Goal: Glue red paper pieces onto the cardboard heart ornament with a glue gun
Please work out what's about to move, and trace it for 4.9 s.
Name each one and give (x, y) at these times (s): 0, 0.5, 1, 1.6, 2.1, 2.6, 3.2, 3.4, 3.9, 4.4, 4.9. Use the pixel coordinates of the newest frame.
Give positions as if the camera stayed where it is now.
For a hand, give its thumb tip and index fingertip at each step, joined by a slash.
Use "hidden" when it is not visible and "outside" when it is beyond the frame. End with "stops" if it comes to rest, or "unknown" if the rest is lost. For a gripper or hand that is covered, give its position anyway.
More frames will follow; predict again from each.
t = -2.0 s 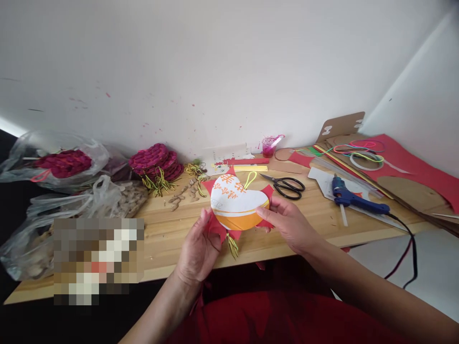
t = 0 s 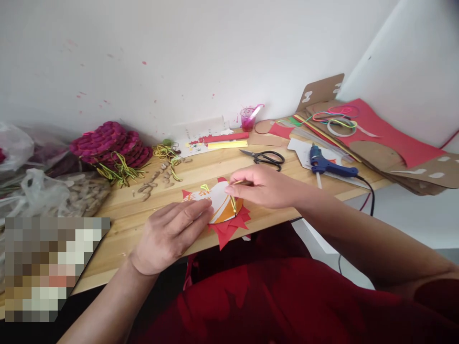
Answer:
cardboard heart ornament with red paper and yellow loop: (223, 204) (232, 211) (206, 192) (192, 171) (205, 170) (209, 178) (211, 182) (199, 176) (191, 169) (194, 173) (195, 173)
black scissors: (264, 158) (264, 158) (257, 157) (255, 157) (240, 163) (248, 157) (238, 158) (249, 151) (232, 186) (233, 188) (236, 188)
left hand: (200, 223)/(218, 216) (215, 225)/(235, 225) (193, 214)/(204, 211) (186, 193)/(190, 189) (205, 190)/(212, 185) (181, 172)/(175, 165) (218, 179)/(217, 174) (202, 169)/(201, 162) (189, 164)/(186, 158) (195, 167)/(191, 162) (197, 166)/(191, 160)
right hand: (226, 192)/(239, 199) (221, 201)/(223, 200) (256, 161)/(257, 160) (256, 162)/(259, 161) (223, 166)/(230, 179) (228, 171)/(233, 171) (223, 175)/(234, 173) (235, 156)/(244, 170) (215, 195)/(228, 196) (217, 195)/(226, 196) (220, 195)/(233, 199)

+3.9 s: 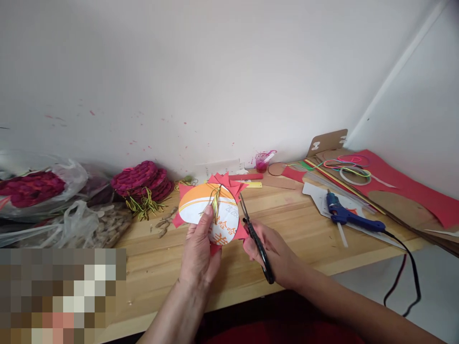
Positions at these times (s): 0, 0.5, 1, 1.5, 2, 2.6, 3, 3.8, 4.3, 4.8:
cardboard heart ornament with red paper and yellow loop: (212, 211) (215, 215) (216, 215) (217, 215) (216, 215) (217, 216) (217, 217) (222, 222) (221, 222) (223, 225)
black scissors: (256, 239) (257, 241) (258, 240) (261, 239) (261, 242) (260, 245) (260, 244) (266, 246) (265, 245) (269, 246)
left hand: (212, 207)/(208, 200) (217, 210)/(212, 203) (219, 210)/(212, 201) (220, 210)/(213, 201) (219, 209)/(212, 201) (221, 210)/(213, 201) (221, 211)/(214, 203) (227, 216)/(219, 207) (226, 217)/(219, 208) (229, 220)/(223, 211)
right hand: (237, 244)/(247, 245) (238, 245)/(245, 245) (240, 244)/(252, 248) (243, 242)/(254, 249) (244, 245)/(251, 252) (243, 246)/(253, 256) (245, 246)/(256, 257) (247, 248)/(264, 259) (250, 247)/(266, 257) (252, 249)/(272, 258)

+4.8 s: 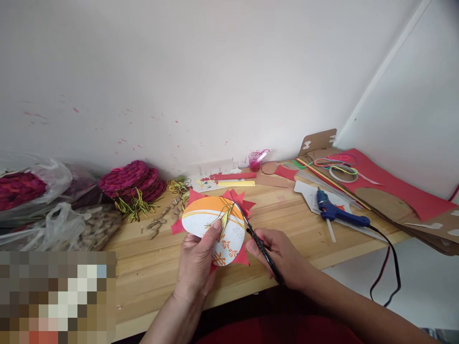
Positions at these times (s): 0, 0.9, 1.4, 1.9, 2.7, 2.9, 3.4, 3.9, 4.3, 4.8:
cardboard heart ornament with red paper and yellow loop: (214, 225) (215, 228) (219, 233) (219, 233) (223, 236) (223, 235) (203, 219) (217, 237) (229, 238) (230, 243)
black scissors: (259, 244) (262, 244) (268, 244) (268, 244) (269, 245) (267, 243) (272, 204) stops
jagged red paper scrap: hidden hidden hidden hidden hidden hidden (238, 223) (242, 219) (248, 210) (244, 215)
left hand: (220, 219)/(215, 210) (224, 222)/(219, 213) (228, 229)/(225, 221) (228, 229)/(225, 222) (233, 232)/(228, 225) (232, 232)/(228, 226) (204, 224)/(204, 222) (196, 238)/(211, 232) (224, 259)/(228, 240) (234, 214)/(233, 215)
right hand: (243, 247)/(263, 255) (248, 248)/(265, 254) (251, 251)/(273, 255) (253, 251)/(276, 254) (251, 248)/(273, 255) (252, 246)/(272, 252) (271, 207)/(281, 213) (242, 226)/(244, 221) (252, 207)/(256, 207) (246, 214)/(248, 213)

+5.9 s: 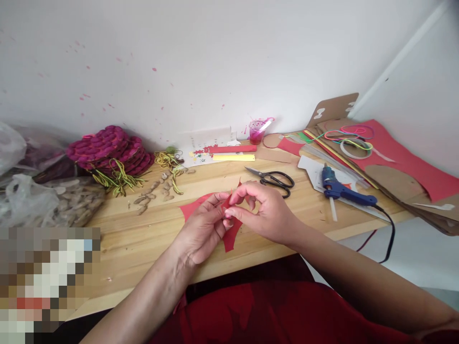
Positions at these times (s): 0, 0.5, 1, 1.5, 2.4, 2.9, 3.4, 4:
pointed red paper piece: (228, 204) (232, 200) (234, 198) (232, 197) (212, 212) (231, 231) (243, 232) (244, 236)
left hand: (236, 206)/(229, 197) (230, 196)/(219, 194) (231, 199)/(221, 196) (229, 199)/(219, 197) (207, 212)/(198, 192) (224, 227)/(215, 192) (236, 230)/(227, 196) (239, 233)/(231, 200)
right hand: (231, 208)/(233, 205) (234, 212)/(239, 211) (235, 211)/(242, 213) (236, 211)/(244, 212) (234, 218)/(238, 221) (231, 205)/(228, 208) (236, 208)/(234, 209) (240, 211)/(242, 213)

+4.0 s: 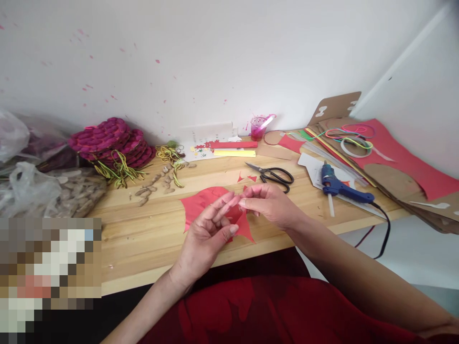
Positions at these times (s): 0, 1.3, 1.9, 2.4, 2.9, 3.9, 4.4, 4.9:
cardboard heart ornament with red paper and yellow loop: (209, 206) (209, 206) (209, 206) (209, 206) (209, 206) (219, 213) (215, 213) (220, 211)
pointed red paper piece: (243, 227) (236, 224) (236, 224) (238, 223) (226, 223) (197, 235) (215, 222) (217, 224)
left hand: (239, 225)/(232, 193) (232, 222)/(225, 192) (232, 222)/(224, 192) (233, 221)/(223, 191) (220, 222)/(213, 195) (194, 234)/(191, 212) (206, 231)/(208, 213) (205, 233)/(214, 213)
right hand: (240, 204)/(242, 206) (235, 201)/(237, 205) (238, 200)/(237, 203) (234, 199)/(236, 202) (244, 192)/(244, 191) (238, 211)/(235, 202) (230, 220)/(226, 213) (230, 221)/(226, 215)

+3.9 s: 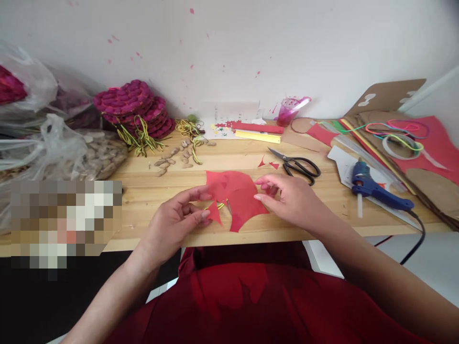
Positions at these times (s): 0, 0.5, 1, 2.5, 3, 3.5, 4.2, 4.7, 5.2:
blue glue gun: (373, 187) (373, 187) (373, 187) (372, 186) (371, 181) (337, 187) (272, 199) (270, 205) (270, 206)
pointed red paper piece: (214, 212) (233, 203) (234, 205) (211, 192) (208, 192) (209, 192) (211, 193) hidden hidden
left hand: (212, 211)/(208, 189) (224, 210)/(226, 193) (222, 211)/(232, 193) (208, 194)/(204, 189) (196, 196)/(194, 193) (204, 196)/(203, 193) (202, 193)/(215, 190) (216, 191)/(231, 186) (217, 190)/(230, 185)
right hand: (256, 196)/(254, 186) (247, 203)/(244, 196) (248, 204)/(243, 198) (373, 191)/(371, 180) (374, 189)/(374, 181) unknown

